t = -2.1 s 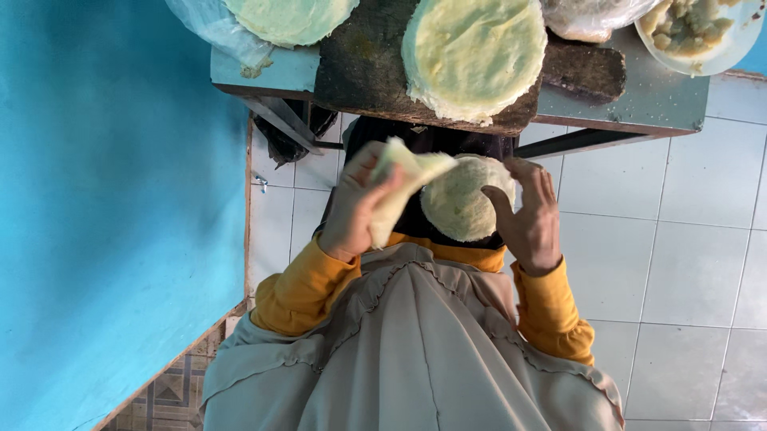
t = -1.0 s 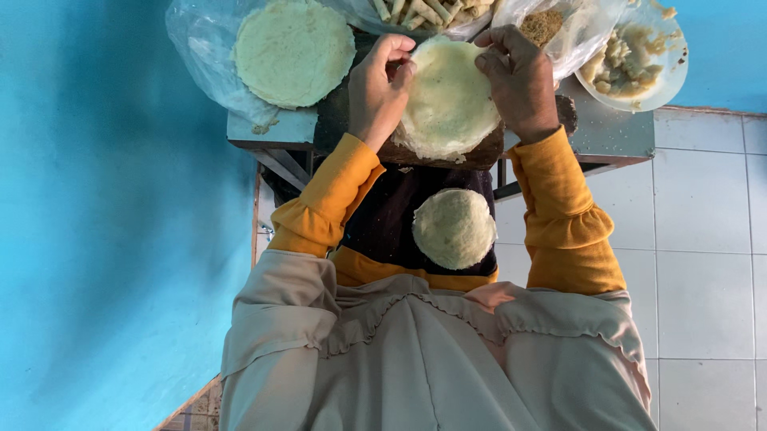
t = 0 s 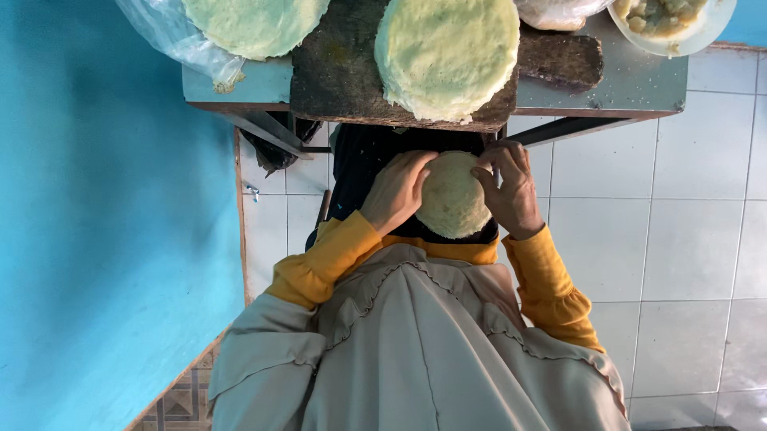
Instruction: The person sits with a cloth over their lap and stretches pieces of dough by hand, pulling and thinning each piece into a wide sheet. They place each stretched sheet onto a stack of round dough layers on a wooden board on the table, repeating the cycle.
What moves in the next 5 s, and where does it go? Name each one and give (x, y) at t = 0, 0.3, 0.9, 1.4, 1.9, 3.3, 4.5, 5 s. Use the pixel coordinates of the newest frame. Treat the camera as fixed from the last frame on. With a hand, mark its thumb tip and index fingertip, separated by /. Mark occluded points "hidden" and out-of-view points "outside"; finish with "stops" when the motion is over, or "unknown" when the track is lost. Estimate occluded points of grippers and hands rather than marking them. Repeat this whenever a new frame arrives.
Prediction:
thin round dough sheet: hidden hidden hidden hidden hidden (514, 178) (453, 33) (454, 47)
thin round dough sheet: (454, 195) (452, 201) (451, 210) (450, 207) (439, 202) (361, 194) (387, 197) (393, 201)
left hand: (428, 169)/(434, 155) (438, 165)/(440, 156) (447, 175)/(438, 191) (439, 199)/(446, 205) (442, 212)/(446, 209) (336, 181)/(349, 169) (373, 172)/(387, 162) (379, 176)/(391, 165)
right hand: (476, 170)/(482, 159) (480, 172)/(479, 163) (477, 189)/(472, 179) (464, 205)/(466, 193) (449, 223)/(458, 204) (538, 157)/(545, 157) (507, 22)/outside (470, 94)/(468, 85)

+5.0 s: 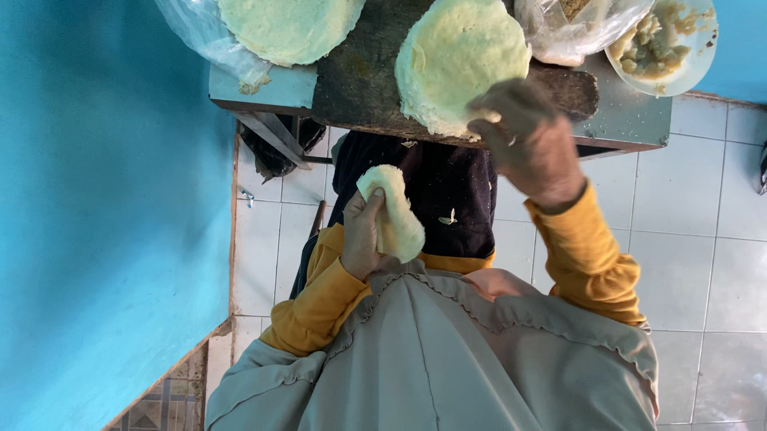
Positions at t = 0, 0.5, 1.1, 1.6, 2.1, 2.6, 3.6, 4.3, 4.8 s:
thin round dough sheet: (393, 213) (428, 215) (434, 192) (431, 199) (432, 202) (431, 199) (437, 217) (434, 234) (445, 198)
left hand: (378, 189)/(391, 180) (416, 206)/(428, 193) (407, 202)/(423, 191) (422, 213)/(430, 179) (429, 209)/(425, 194) (430, 212)/(431, 192) (424, 209)/(421, 194) (440, 233)/(434, 211) (435, 220)/(432, 215)
right hand: (473, 117)/(473, 109) (455, 203)/(448, 181) (477, 179)/(485, 165) (434, 218)/(439, 206) (447, 214)/(447, 205) (447, 216)/(448, 203) (476, 210)/(463, 200) (452, 225)/(452, 216) (452, 220)/(449, 217)

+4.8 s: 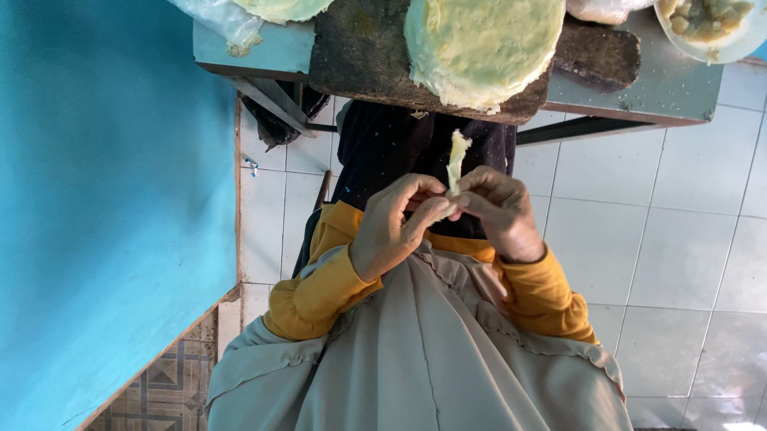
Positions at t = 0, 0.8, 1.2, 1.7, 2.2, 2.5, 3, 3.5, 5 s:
thin round dough sheet: (455, 174) (427, 170) (437, 186) (436, 186) (442, 180) (436, 192) (441, 203) stops
left hand: (444, 198)/(441, 192) (438, 198)/(437, 189) (420, 187)/(428, 185) (426, 186)/(431, 176) (414, 190)/(417, 182) (421, 180)/(427, 175) (406, 186)/(416, 185) (446, 204)/(435, 161) (430, 200)/(436, 180)
right hand: (462, 196)/(459, 193) (449, 198)/(450, 190) (456, 192)/(466, 184) (463, 184)/(466, 174) (468, 181)/(466, 173) (456, 187)/(463, 177) (462, 177)/(461, 169) (457, 186)/(455, 180) (457, 185)/(456, 179)

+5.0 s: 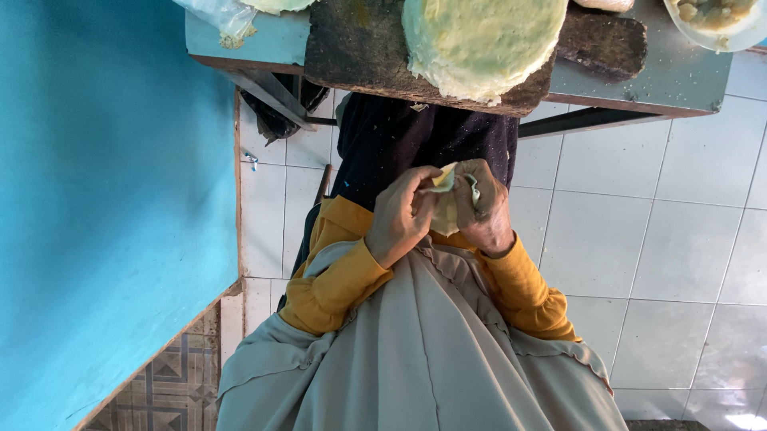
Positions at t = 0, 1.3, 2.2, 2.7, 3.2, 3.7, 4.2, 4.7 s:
thin round dough sheet: hidden hidden (521, 169) (464, 156) (480, 2) (477, 7) (476, 9) (468, 9)
thin round dough sheet: (446, 198) (447, 189) (365, 187) (394, 195) (374, 75) (370, 77) hidden hidden
left hand: (431, 193)/(437, 173) (425, 187)/(426, 182) (338, 168)/(347, 154) (424, 159)/(430, 159) outside outside (425, 48)/(427, 47) (412, 52)/(434, 46)
right hand: (458, 178)/(457, 172) (462, 172)/(465, 158) (540, 141)/(547, 131) (483, 150)/(482, 117) outside outside (502, 69)/(500, 56) outside

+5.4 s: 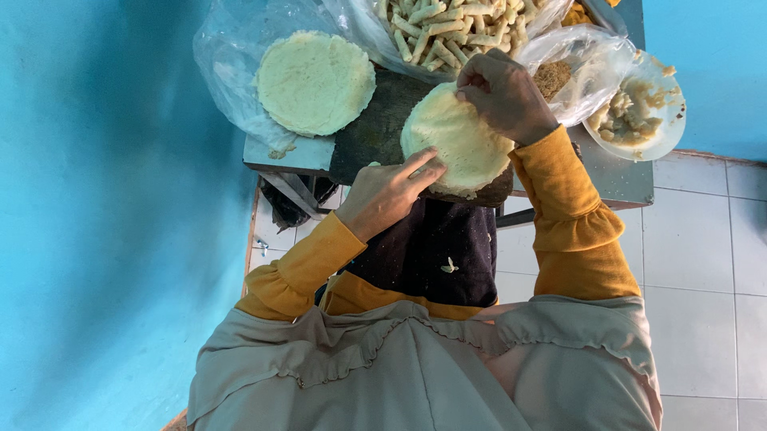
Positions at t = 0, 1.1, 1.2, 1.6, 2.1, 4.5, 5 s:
thin round dough sheet: (455, 134) (457, 94) hidden hidden hidden hidden hidden
thin round dough sheet: hidden (454, 156) (463, 124) (460, 115) (462, 130) stops
stack of round dough sheets: (315, 81) (315, 81) (315, 81) (315, 81) (315, 81) (244, 44) (184, 32)
clear plastic bag: (237, 69) (237, 69) (237, 69) (237, 69) (237, 69) (237, 69) (328, 53)
left hand: (410, 184)/(435, 169) (423, 138)/(422, 130) (429, 93)/(433, 91) (417, 136)/(425, 131) (422, 170)/(430, 147) outside (147, 15)/outside
right hand: (459, 92)/(464, 86) (493, 132)/(487, 131) (518, 92)/(514, 91) (492, 142)/(484, 135) (504, 173)/(481, 155) (454, 147)/(461, 95) (336, 87)/(335, 38)

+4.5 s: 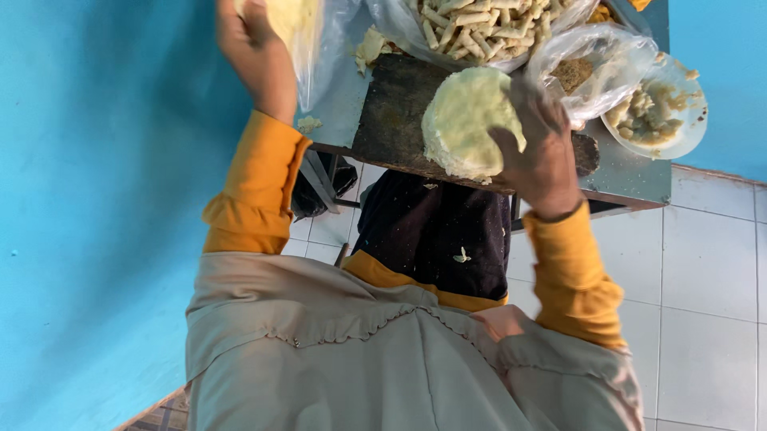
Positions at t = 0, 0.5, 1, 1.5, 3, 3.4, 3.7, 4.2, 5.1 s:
stack of round dough sheets: (285, 22) (235, 5) (358, 100) (424, 187) (428, 227) (428, 229) (430, 230) (436, 229) (431, 243)
clear plastic bag: (326, 46) (359, 45) (364, 78) stops
left hand: outside outside (308, 99)/(314, 80) (369, 206)/(392, 197) (410, 255)/(415, 259) (413, 257)/(407, 233) (410, 253)/(418, 248) (417, 260)/(424, 243) (409, 255)/(412, 241)
right hand: (473, 141)/(483, 91) (364, 78)/(366, 31) (416, 160)/(428, 76) (456, 230)/(438, 209) (444, 237)/(451, 221) (430, 241)/(439, 237) (450, 229)/(456, 225) (433, 236)/(448, 225) (434, 238)/(440, 222)

